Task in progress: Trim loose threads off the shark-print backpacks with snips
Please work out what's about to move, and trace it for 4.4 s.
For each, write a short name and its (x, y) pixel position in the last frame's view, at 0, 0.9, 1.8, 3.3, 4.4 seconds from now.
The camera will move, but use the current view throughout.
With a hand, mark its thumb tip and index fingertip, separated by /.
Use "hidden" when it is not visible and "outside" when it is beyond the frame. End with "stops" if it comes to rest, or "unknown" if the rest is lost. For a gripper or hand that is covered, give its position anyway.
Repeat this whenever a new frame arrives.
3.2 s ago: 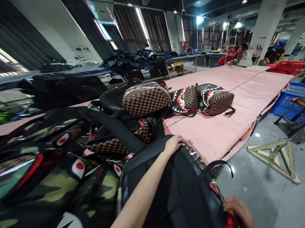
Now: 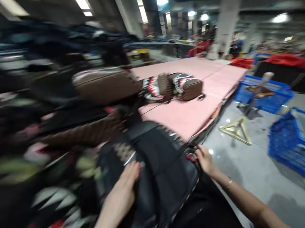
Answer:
shark-print backpack with black padded back: (150, 174) (147, 180) (144, 179) (143, 183) (144, 182)
black thread snips with red tie: (194, 151) (170, 197) (165, 205) (159, 195) (151, 212)
left hand: (130, 186)/(140, 169) (149, 216)/(151, 216) (142, 221)/(148, 221) outside/(137, 227) outside/(136, 227)
right hand: (196, 152)/(193, 151) (171, 203)/(170, 198) (166, 210)/(168, 206) (161, 199)/(156, 195) (155, 213)/(150, 209)

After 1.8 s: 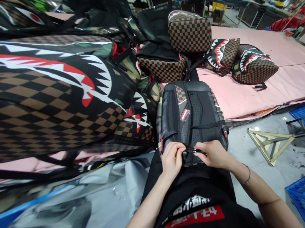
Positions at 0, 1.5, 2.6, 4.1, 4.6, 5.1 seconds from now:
black thread snips with red tie: (196, 151) (198, 141) (192, 147) hidden hidden (225, 137)
left hand: (181, 147)/(183, 150) (176, 155)/(179, 148) (180, 154)/(177, 148) unknown
right hand: (196, 154)/(198, 153) (198, 145)/(196, 140) (195, 150)/(191, 145) unknown

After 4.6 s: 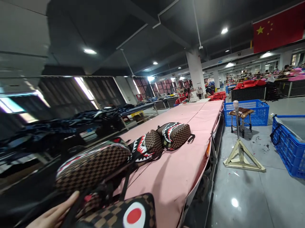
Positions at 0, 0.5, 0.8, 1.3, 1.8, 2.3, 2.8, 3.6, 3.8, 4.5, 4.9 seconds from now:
black thread snips with red tie: hidden outside (204, 219) outside outside outside outside outside outside outside outside

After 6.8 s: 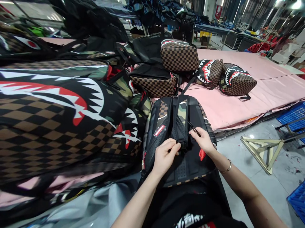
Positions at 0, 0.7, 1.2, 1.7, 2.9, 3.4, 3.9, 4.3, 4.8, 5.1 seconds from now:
black thread snips with red tie: (192, 132) (195, 143) (196, 142) (197, 137) (212, 140) (203, 140) (201, 138) (203, 140) (211, 161) (207, 156)
left hand: (181, 145)/(181, 154) (182, 138)/(178, 150) (183, 137)/(181, 147) (188, 141)/(191, 147) (191, 148)/(195, 145) (190, 140)/(189, 141) (190, 140)/(189, 141) (189, 140)/(189, 142) (158, 168)/(158, 160) (145, 166)/(146, 160)

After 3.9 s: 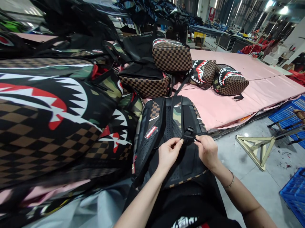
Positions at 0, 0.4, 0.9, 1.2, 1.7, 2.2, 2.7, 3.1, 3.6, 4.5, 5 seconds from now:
shark-print backpack with black padded back: (171, 141) (171, 142) (171, 141) (173, 142) (171, 141) (169, 143) (169, 143) (169, 142) (172, 141) (171, 149) (169, 149)
black thread snips with red tie: (194, 139) (196, 141) (205, 162) (200, 157) (192, 162) (170, 162) (164, 168) (166, 168) (170, 163) (175, 137) (165, 147)
left hand: (183, 141)/(182, 143) (182, 142)/(181, 143) (149, 173)/(149, 164) (134, 171)/(136, 164) (139, 175)/(138, 158) (142, 177)/(146, 167) (150, 176)/(151, 168) (150, 177)/(151, 169) (133, 176)/(136, 167) (162, 149)/(158, 146) (162, 159)/(156, 155)
right hand: (197, 141)/(194, 140) (197, 143)/(194, 141) (208, 166)/(204, 159) (203, 162)/(201, 156) (194, 166)/(192, 160) (176, 166)/(172, 161) (167, 170)/(163, 166) (168, 171)/(164, 167) (172, 167)/(169, 161) (171, 141)/(170, 136) (165, 150)/(165, 151)

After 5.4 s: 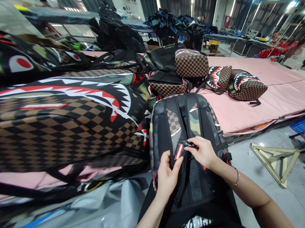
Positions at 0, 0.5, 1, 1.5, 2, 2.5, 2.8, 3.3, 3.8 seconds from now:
shark-print backpack with black padded back: (189, 147) (189, 148) (188, 146) (188, 140) (190, 140) stops
black thread snips with red tie: (190, 144) (190, 146) (192, 152) (187, 149) (191, 143) (193, 147) (184, 163) (194, 155) (189, 153)
left hand: (182, 158)/(177, 153) (179, 165)/(174, 159) (180, 164)/(175, 159) (180, 161)/(174, 156) (181, 159)/(177, 155) (183, 160)/(178, 153) stops
right hand: (187, 146)/(186, 144) (185, 151)/(188, 156) (187, 154)/(186, 149) (187, 150)/(185, 149) (188, 147)/(189, 154) (185, 153)/(189, 146) (182, 165)/(180, 168) (196, 158)/(193, 154) (192, 159)/(190, 153)

